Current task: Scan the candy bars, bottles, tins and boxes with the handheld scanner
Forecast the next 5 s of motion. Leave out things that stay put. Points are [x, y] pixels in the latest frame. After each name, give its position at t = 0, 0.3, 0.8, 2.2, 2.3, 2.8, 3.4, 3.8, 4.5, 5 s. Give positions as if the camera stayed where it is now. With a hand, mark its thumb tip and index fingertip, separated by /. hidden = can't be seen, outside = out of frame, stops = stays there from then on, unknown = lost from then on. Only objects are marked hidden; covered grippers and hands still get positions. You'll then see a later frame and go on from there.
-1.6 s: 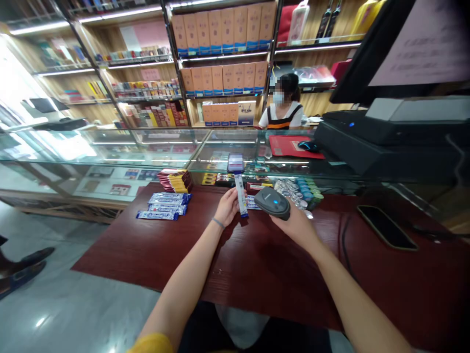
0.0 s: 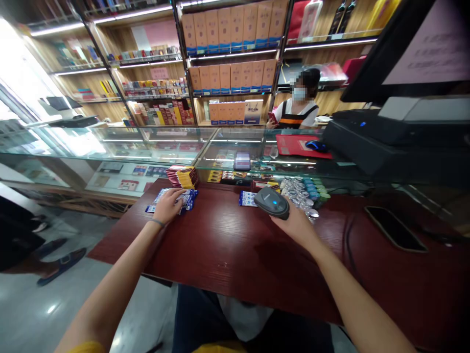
gray handheld barcode scanner: [272, 203] [287, 194] [310, 189] [286, 202] [285, 203] [283, 199] [280, 203] [275, 205] [277, 204] [296, 194]
blue and white candy bar: [249, 204] [249, 204] [266, 202] [248, 194] [248, 194] [246, 190] [193, 188] [176, 196] stops
left hand: [182, 199]/[187, 191] [224, 195]/[227, 187] [262, 207]/[266, 199] [247, 190]/[248, 191] [247, 191]/[248, 191] [244, 186]/[244, 186] [192, 192]/[195, 184] [172, 199]/[177, 194] [175, 198]/[180, 191] [225, 193]/[227, 183]
right hand: [271, 215]/[273, 199] [283, 207]/[286, 190] [304, 199]/[306, 189] [285, 215]/[284, 198] [286, 216]/[284, 200] [282, 213]/[283, 195] [277, 214]/[279, 197] [273, 217]/[274, 201] [274, 215]/[276, 200] [291, 206]/[294, 193]

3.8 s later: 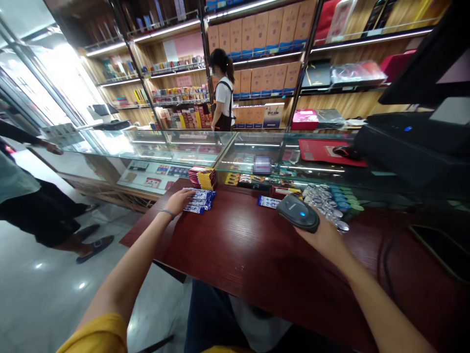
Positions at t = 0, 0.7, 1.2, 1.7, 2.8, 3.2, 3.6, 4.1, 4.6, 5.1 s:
gray handheld barcode scanner: [298, 213] [300, 212] [324, 203] [342, 199] [329, 202] [314, 209] [305, 208] [278, 216] [263, 225] [269, 221]
blue and white candy bar: [269, 205] [269, 205] [269, 205] [291, 207] [275, 196] [275, 196] [268, 189] [215, 194] [194, 205] [195, 204]
left hand: [193, 198]/[197, 194] [196, 197]/[200, 191] [244, 196]/[247, 186] [281, 208]/[287, 200] [274, 192]/[275, 194] [274, 193]/[274, 193] [268, 186]/[267, 184] [211, 198]/[216, 191] [192, 207]/[198, 203] [198, 205]/[204, 197]
right hand: [295, 225]/[297, 208] [297, 224]/[299, 207] [317, 215]/[320, 202] [333, 210]/[335, 205] [323, 214]/[331, 202] [313, 223]/[315, 204] [302, 221]/[307, 204] [277, 229]/[279, 212] [267, 237]/[265, 224] [272, 234]/[273, 219]

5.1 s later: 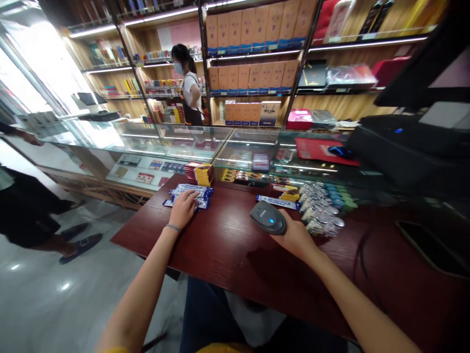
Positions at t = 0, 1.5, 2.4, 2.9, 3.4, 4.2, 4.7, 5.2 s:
gray handheld barcode scanner: [268, 218] [330, 198] [309, 205] [297, 203] [274, 212] [270, 215] [284, 208] [327, 198]
blue and white candy bar: [277, 203] [289, 202] [271, 190] [260, 180] [200, 193] [189, 197] [187, 194] [187, 194]
left hand: [195, 201]/[201, 193] [274, 205]/[281, 204] [268, 188]/[267, 186] [261, 183]/[256, 173] [198, 199]/[203, 191] [180, 206]/[188, 200] [211, 202]/[216, 193] [271, 200]/[277, 192]
right hand: [271, 230]/[272, 215] [320, 208]/[325, 199] [307, 218]/[308, 200] [292, 215]/[296, 197] [273, 225]/[274, 207] [270, 227]/[271, 213] [282, 221]/[284, 203] [318, 210]/[324, 193]

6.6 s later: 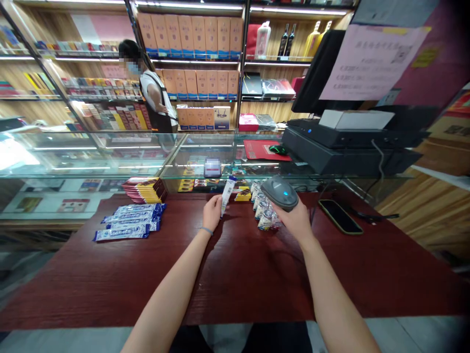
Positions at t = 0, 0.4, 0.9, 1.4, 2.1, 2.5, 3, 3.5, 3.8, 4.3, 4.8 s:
gray handheld barcode scanner: [280, 193] [259, 204] [258, 205] [241, 210] [230, 220] [230, 219] [247, 203] [281, 188] [281, 189] [281, 189] [256, 201]
blue and white candy bar: [227, 194] [221, 197] [222, 196] [182, 178] [136, 213] stops
small yellow and red box: hidden hidden hidden hidden [242, 195] [242, 195] [242, 195] [242, 195] [241, 192] [239, 192] [208, 197]
left hand: [224, 198]/[226, 198] [221, 196]/[223, 197] [221, 196]/[222, 196] [187, 190]/[183, 180] [124, 226]/[131, 217] [125, 227]/[133, 217] [177, 205]/[181, 195] [231, 198]/[236, 191] [234, 202]/[244, 193] [231, 199]/[238, 193] [203, 201]/[203, 197]
right hand: [271, 203]/[275, 194] [260, 218]/[263, 197] [259, 219]/[259, 199] [238, 222]/[240, 209] [230, 232]/[232, 218] [230, 232]/[232, 218] [245, 217]/[249, 202] [273, 199]/[279, 191] [273, 199]/[279, 190] [273, 200]/[279, 190] [253, 214]/[255, 201]

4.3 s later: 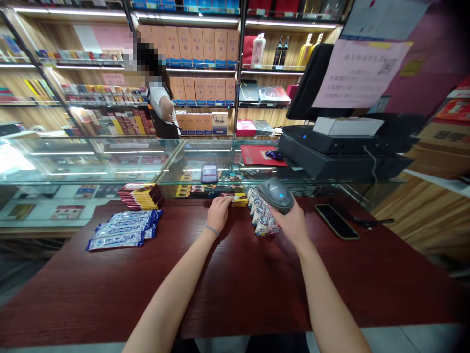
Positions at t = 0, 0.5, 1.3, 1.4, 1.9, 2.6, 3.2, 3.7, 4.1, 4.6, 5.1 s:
gray handheld barcode scanner: [276, 195] [252, 207] [234, 225] [234, 224] [239, 219] [243, 217] [247, 216] [274, 199] [281, 197] [278, 197] [270, 200]
small yellow and red box: [236, 198] [205, 203] [203, 202] [203, 201] [191, 199] [142, 190] [146, 188] stops
small yellow and red box: hidden hidden [234, 197] [234, 197] [234, 197] [234, 197] [234, 197] [234, 197] [237, 197] [236, 199] [208, 202]
left hand: [228, 204]/[235, 199] [199, 207]/[199, 203] [200, 211]/[199, 201] [199, 211]/[198, 202] [189, 204]/[186, 199] [133, 194]/[139, 194] [142, 201]/[143, 187] [208, 204]/[210, 192] [245, 210]/[248, 198] [240, 207]/[244, 204] [205, 203]/[200, 203]
right hand: [269, 206]/[274, 196] [249, 220]/[251, 207] [239, 237]/[238, 224] [239, 237]/[238, 223] [240, 232]/[240, 216] [242, 228]/[242, 212] [245, 226]/[246, 209] [268, 208]/[272, 199] [274, 206]/[277, 198] [272, 207]/[275, 198] [264, 211]/[268, 204]

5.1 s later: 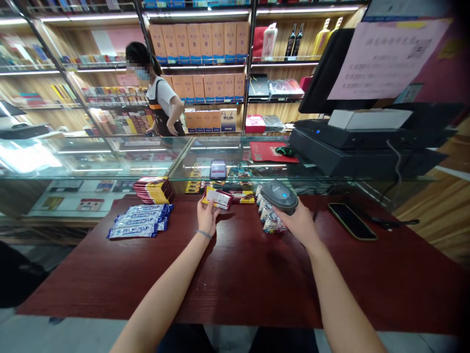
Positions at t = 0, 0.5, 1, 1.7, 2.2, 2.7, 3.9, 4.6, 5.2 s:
gray handheld barcode scanner: [280, 196] [249, 216] [252, 211] [265, 200] [257, 208] [259, 207] [284, 193] [282, 195] [260, 204]
small yellow and red box: [217, 198] [213, 199] [213, 198] [190, 187] [156, 183] stops
small yellow and red box: [244, 195] [244, 195] [244, 195] [244, 195] [244, 195] [244, 195] [244, 194] [245, 197] [206, 200]
left hand: [213, 198]/[209, 198] [210, 201]/[205, 203] [210, 201]/[206, 201] [188, 192]/[186, 189] [156, 186]/[158, 181] [158, 191]/[162, 183] [247, 208]/[251, 196] [249, 203]/[251, 200] [202, 201]/[201, 203]
right hand: [273, 207]/[277, 200] [254, 230]/[253, 214] [255, 226]/[255, 209] [260, 213]/[263, 201] [252, 218]/[255, 204] [253, 217]/[256, 207] [279, 203]/[283, 195] [278, 204]/[282, 195] [254, 217]/[255, 203]

